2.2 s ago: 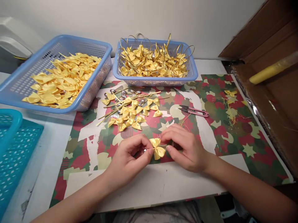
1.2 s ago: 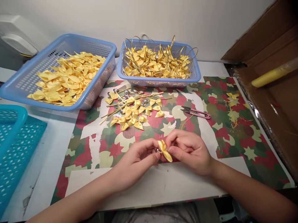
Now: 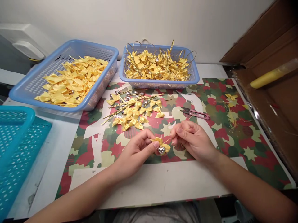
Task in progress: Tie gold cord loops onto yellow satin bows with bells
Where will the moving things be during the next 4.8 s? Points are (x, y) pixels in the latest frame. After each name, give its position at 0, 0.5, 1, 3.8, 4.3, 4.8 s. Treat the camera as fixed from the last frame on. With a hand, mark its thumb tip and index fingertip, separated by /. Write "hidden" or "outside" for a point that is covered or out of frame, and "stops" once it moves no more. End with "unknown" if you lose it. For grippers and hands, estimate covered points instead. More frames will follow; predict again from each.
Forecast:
yellow satin bow with silver bell: (161, 146) (163, 149) (166, 152) stops
left hand: (161, 141)/(156, 146) (164, 150)/(161, 151) (164, 156)/(164, 152) (151, 143)/(154, 134) (101, 117)/(105, 120) (75, 134)/(84, 130)
right hand: (175, 127)/(189, 136) (176, 132)/(184, 140) (183, 123)/(185, 137) (164, 29)/(172, 32) (168, 46)/(165, 49) (121, 118)/(116, 112)

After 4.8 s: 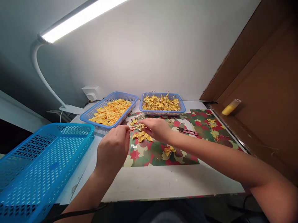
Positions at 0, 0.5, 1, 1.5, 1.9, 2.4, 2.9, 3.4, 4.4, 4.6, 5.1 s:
thin gold cord: (134, 128) (161, 137) (160, 134) (163, 137) (163, 141) (165, 141) (164, 141) (165, 143) (166, 145) stops
left hand: (129, 131)/(128, 132) (155, 140)/(154, 148) (155, 134)/(157, 139) (160, 134)/(159, 135) (164, 136)/(160, 139) (166, 138)/(161, 141) (164, 139)/(160, 141) (164, 142)/(162, 142) (166, 145)/(164, 142) (167, 146)/(166, 147) (165, 144)/(165, 150)
right hand: (143, 129)/(140, 126) (173, 132)/(168, 133) (169, 133)/(165, 133) (166, 136)/(164, 135) (164, 139)/(165, 137) (166, 138)/(168, 140) (166, 139)/(168, 141) (168, 143)/(170, 148) (168, 145)/(170, 151) (169, 144)/(172, 152) (172, 146)/(175, 151)

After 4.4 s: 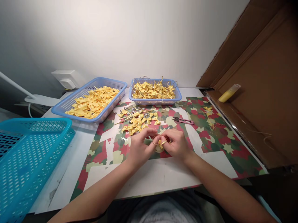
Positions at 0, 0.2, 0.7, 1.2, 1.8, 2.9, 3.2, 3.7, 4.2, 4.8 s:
yellow satin bow with silver bell: (161, 144) (161, 144) (161, 144) (161, 144) (161, 144) (164, 143) (165, 143) (164, 137) stops
thin gold cord: (159, 138) (161, 138) (160, 140) (161, 139) (162, 141) (167, 140) (169, 139) (171, 138) (172, 143) (166, 148)
left hand: (159, 137)/(157, 135) (160, 139)/(159, 140) (159, 137)/(158, 143) (160, 138)/(159, 143) (162, 140)/(160, 146) (164, 147)/(160, 146) (163, 147)/(160, 146) (161, 139)/(157, 143) (160, 138)/(158, 147) (163, 141)/(160, 145)
right hand: (162, 137)/(164, 144) (162, 137)/(166, 145) (166, 139)/(170, 144) (163, 140)/(166, 144) (165, 141)/(169, 146) (171, 140)/(173, 145) (173, 140)/(173, 145) (168, 135)/(170, 140) (169, 136)/(170, 143) (167, 138)/(169, 146)

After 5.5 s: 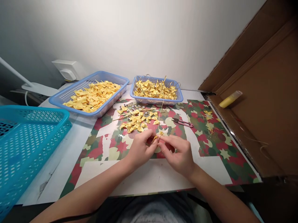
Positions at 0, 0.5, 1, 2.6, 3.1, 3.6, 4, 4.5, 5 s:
yellow satin bow with silver bell: (158, 136) (158, 138) (157, 135) (162, 140) (141, 107) (151, 121) (165, 163) (153, 126) (155, 131)
thin gold cord: (156, 140) (158, 138) (163, 133) (220, 88) (202, 127) (177, 122) (175, 133) (163, 125) (163, 132)
left hand: (158, 138)/(155, 144) (156, 143)/(153, 148) (154, 136)/(151, 142) (161, 142)/(156, 144) (142, 108)/(137, 111) (150, 126)/(144, 126) (163, 162)/(157, 157) (156, 125)/(151, 129) (157, 129)/(152, 133)
right hand: (163, 141)/(159, 140) (160, 136)/(161, 144) (175, 135)/(172, 142) unknown

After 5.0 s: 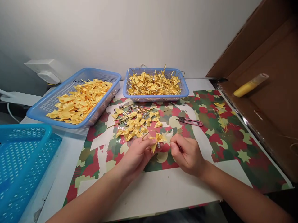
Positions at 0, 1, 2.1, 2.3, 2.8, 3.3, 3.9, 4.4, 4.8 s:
yellow satin bow with silver bell: (157, 141) (160, 144) (159, 145) (159, 145) (159, 149) (160, 149) stops
left hand: (159, 138)/(153, 144) (163, 143)/(155, 149) (162, 142)/(153, 152) (162, 142)/(152, 153) (162, 145)/(154, 150) stops
right hand: (173, 143)/(176, 152) (176, 146)/(181, 155) (170, 143)/(166, 146) (170, 143)/(167, 147) stops

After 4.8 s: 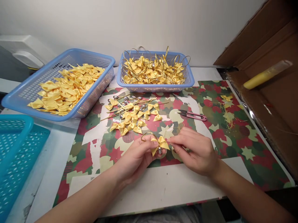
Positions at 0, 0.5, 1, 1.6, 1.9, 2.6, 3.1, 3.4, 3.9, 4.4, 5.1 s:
yellow satin bow with silver bell: (160, 145) (158, 141) (155, 140) (158, 142) (158, 143) (158, 139) (159, 140) (158, 142) (159, 142) (161, 143) (161, 146)
thin gold cord: (168, 141) (167, 142) (166, 140) (169, 146) (168, 150) (170, 142) (156, 145) (158, 146) (164, 139) (168, 145) (166, 148)
left hand: (162, 142)/(153, 149) (161, 140)/(155, 147) (158, 139)/(152, 148) (157, 144)/(155, 151) (159, 143)/(157, 152) (158, 140)/(157, 148) (157, 139)/(155, 148) (160, 142)/(156, 151) stops
right hand: (176, 141)/(167, 147) (173, 142)/(166, 147) (171, 140)/(165, 144) (166, 148)/(163, 146) (167, 141)/(163, 144) (171, 144)/(165, 150) (165, 143)/(163, 146) (165, 142)/(163, 145) (164, 142)/(166, 141) (164, 151)/(166, 148) (166, 157)/(168, 150)

